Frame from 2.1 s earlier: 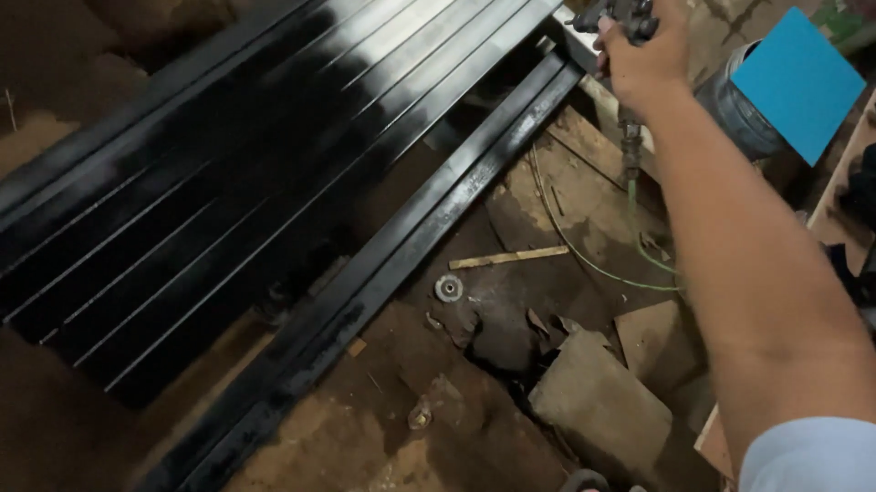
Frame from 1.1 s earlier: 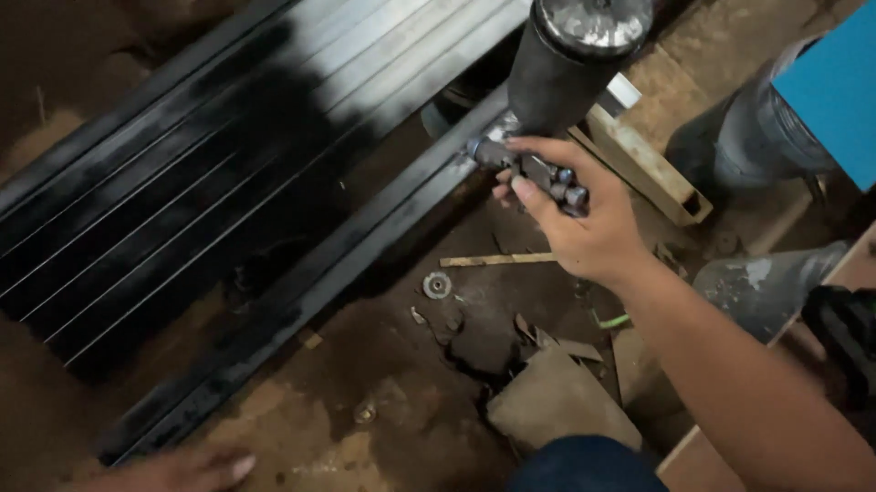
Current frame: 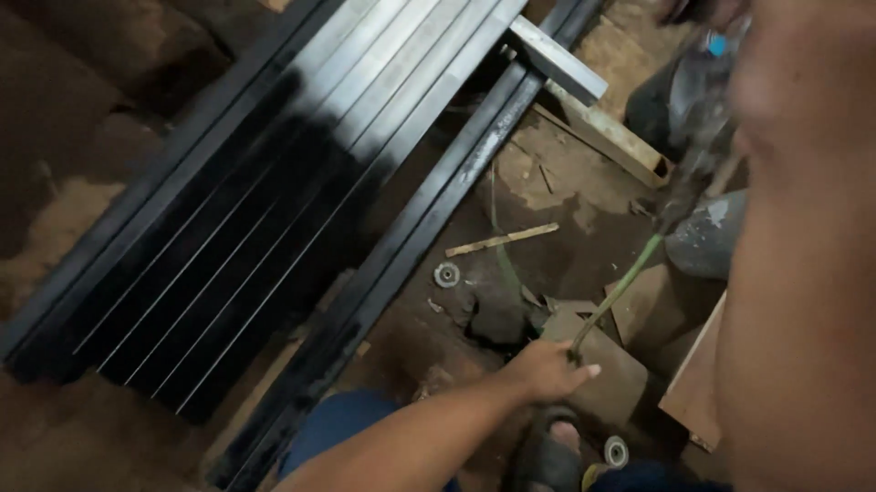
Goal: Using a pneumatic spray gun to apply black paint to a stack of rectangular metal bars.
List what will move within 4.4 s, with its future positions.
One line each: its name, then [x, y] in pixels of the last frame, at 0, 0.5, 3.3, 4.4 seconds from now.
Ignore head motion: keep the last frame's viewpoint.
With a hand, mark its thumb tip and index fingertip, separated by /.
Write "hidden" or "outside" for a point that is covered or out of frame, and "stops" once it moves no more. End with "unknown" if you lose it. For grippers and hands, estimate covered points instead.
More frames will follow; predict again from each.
pneumatic spray gun with paint cup: [712, 68] [596, 49] [482, 225] [555, 117]
green air hose: [602, 312] [584, 325] hidden [607, 405]
left hand: [598, 365]/[574, 361] [527, 417]/[512, 422] unknown
right hand: outside [574, 68]/[583, 33] [467, 240]/[449, 209] [538, 124]/[530, 96]

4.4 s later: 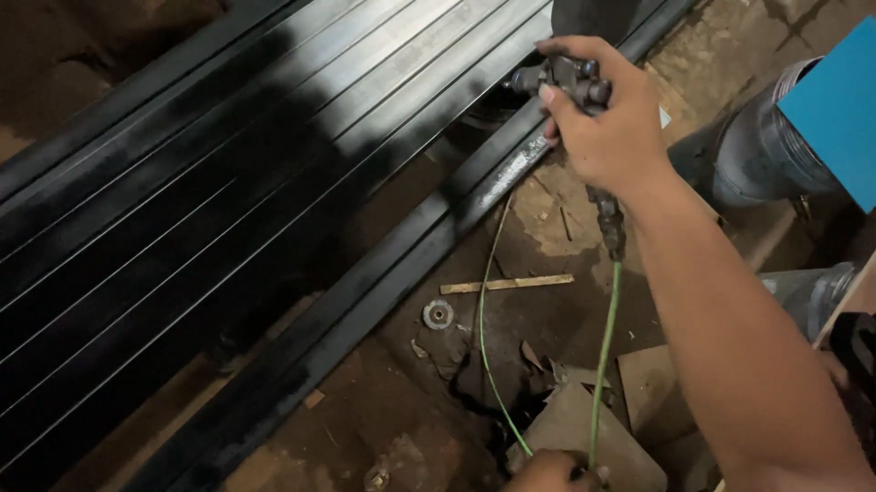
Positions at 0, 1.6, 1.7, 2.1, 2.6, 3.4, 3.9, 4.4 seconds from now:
pneumatic spray gun with paint cup: [567, 78] [540, 135] [530, 145] [478, 190] [487, 149] [554, 98] [599, 57] [634, 49]
green air hose: [600, 396] hidden hidden hidden [610, 420] [594, 404] [588, 383] [590, 375]
right hand: [546, 86]/[539, 52] [516, 151]/[505, 116] [506, 161]/[493, 126] [458, 208]/[435, 173] [465, 163]/[449, 131] [532, 106]/[526, 70] [577, 68]/[582, 32] [615, 40]/[623, 18]

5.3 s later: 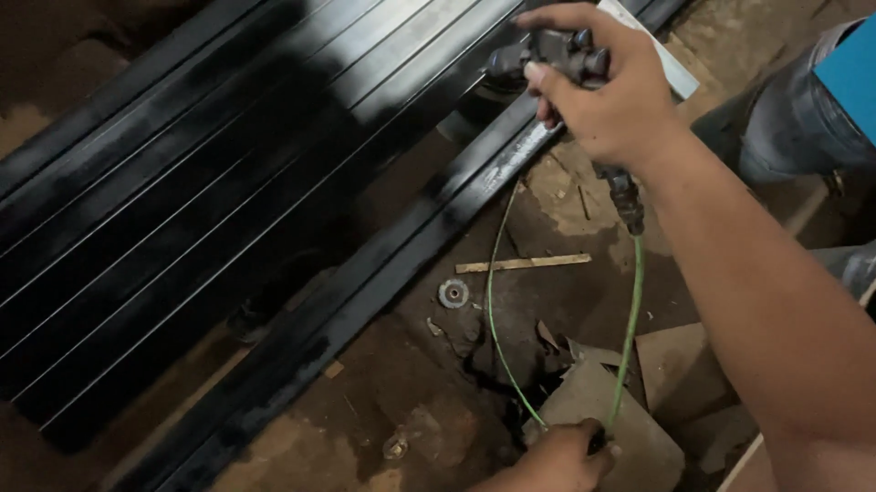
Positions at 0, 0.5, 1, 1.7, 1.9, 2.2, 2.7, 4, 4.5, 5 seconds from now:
pneumatic spray gun with paint cup: [553, 55] [476, 97] [437, 126] [514, 64] [535, 49] [569, 25] [598, 35] [508, 136] [482, 160] [441, 148]
green air hose: [623, 376] [614, 376] [603, 384] [606, 375] [607, 370] [605, 360] [611, 374] [517, 461] stops
left hand: [621, 447]/[604, 455] [613, 455]/[597, 457] [618, 450]/[598, 466] [621, 436]/[597, 462] [620, 434]/[596, 454] [621, 435]/[597, 451] [611, 380]/[609, 373] [543, 286]/[549, 270] [492, 277]/[511, 240] [455, 258]/[485, 256]
right hand: [533, 66]/[523, 27] [458, 115]/[434, 78] [419, 147]/[393, 111] [492, 81]/[484, 39] [510, 62]/[508, 20] [547, 40]/outside [572, 43]/[571, 13] [474, 162]/[467, 111] [460, 193]/[450, 121] [479, 209]/[503, 192]

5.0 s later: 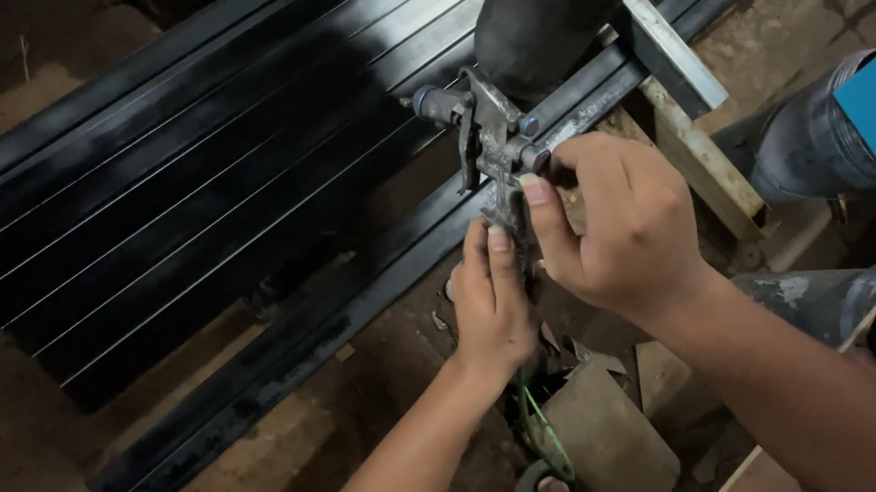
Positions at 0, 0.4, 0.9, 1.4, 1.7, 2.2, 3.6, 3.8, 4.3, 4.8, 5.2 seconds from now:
pneumatic spray gun with paint cup: [495, 126] [511, 131] [516, 128] [584, 85] [671, 9] [627, 27] [566, 60] [584, 46] [624, 35] [569, 61] [560, 62]
green air hose: [545, 435] [545, 435] [545, 435] [554, 400] [617, 348] [632, 355] [626, 366] [619, 360] [622, 359] [563, 402] [563, 402]
left hand: [499, 236]/[522, 240] [510, 241]/[530, 258] [516, 239]/[531, 262] [597, 269]/[589, 276] [644, 382]/[624, 364] [658, 394]/[635, 380] [648, 402]/[637, 397] [648, 398]/[633, 394] [641, 393]/[632, 388] [556, 256]/[567, 236] [543, 238]/[546, 226]
right hand: [533, 185]/[554, 174] [545, 169]/[580, 192] [539, 186]/[558, 180] [533, 131]/[519, 109] [642, 15]/[656, 43] [593, 44]/[602, 76] [537, 76]/[557, 110] [555, 66]/[577, 85] [592, 49]/[619, 61] [540, 81]/[510, 110] [534, 89]/[485, 97]

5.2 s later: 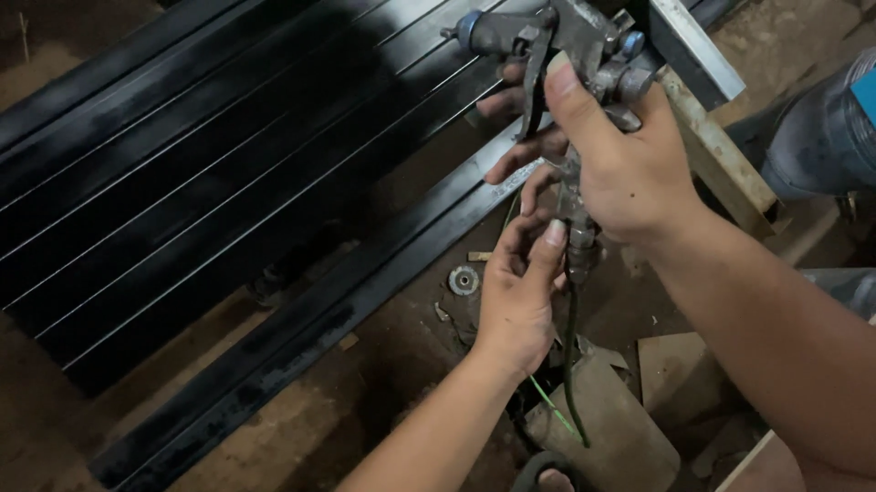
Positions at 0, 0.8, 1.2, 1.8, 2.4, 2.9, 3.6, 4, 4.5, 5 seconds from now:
pneumatic spray gun with paint cup: [580, 44] [568, 70] [662, 20] [601, 45] [532, 93] [549, 68] [622, 17] [560, 33] [502, 157] [496, 163]
green air hose: [569, 394] [569, 394] [632, 322] [655, 344] [646, 349] [634, 350] [619, 320] [618, 340] [643, 411] [643, 411]
left hand: [554, 228]/[557, 216] [552, 231]/[558, 223] [656, 337]/[644, 322] [673, 369]/[665, 360] [667, 373]/[671, 377] [665, 370]/[660, 368] [643, 339]/[627, 317] [630, 340]/[616, 316] [535, 199]/[562, 155] [523, 198]/[547, 155]
right hand: [556, 68]/[501, 79] [542, 89]/[504, 100] [625, 21]/[647, 25] [574, 68]/[584, 80] [507, 121]/[501, 149] [521, 87]/[533, 117] [583, 11]/outside [528, 63]/[516, 71] [521, 215]/[504, 187] [517, 217]/[514, 210]

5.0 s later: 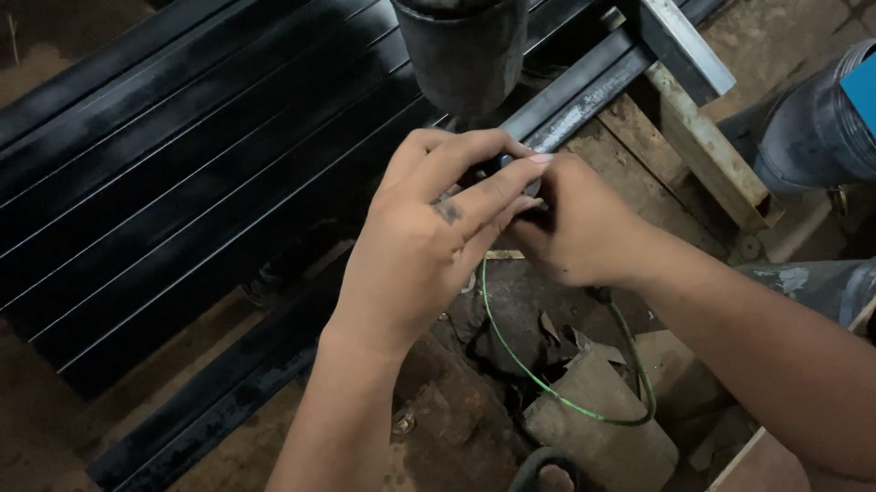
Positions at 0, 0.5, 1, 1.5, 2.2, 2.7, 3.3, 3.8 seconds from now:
pneumatic spray gun with paint cup: [493, 161] [532, 90] [652, 14] [565, 35] [522, 61] [574, 36] [633, 27] [662, 137]
green air hose: [646, 410] [646, 410] [634, 317] [643, 324] [633, 333] [633, 330] [626, 320] [632, 314]
left hand: [521, 195]/[544, 152] [538, 228]/[482, 166] [656, 342]/[644, 303] [667, 353]/[658, 326] [659, 354]/[654, 338] [659, 350]/[651, 333] [652, 354]/[638, 328] [655, 355]/[627, 308]
right hand: [515, 214]/[512, 208] [508, 124]/[497, 108] [606, 15]/outside [530, 60]/[536, 70] [498, 90]/[508, 104] [543, 53]/[550, 69] [591, 22]/outside [627, 9]/[615, 27]

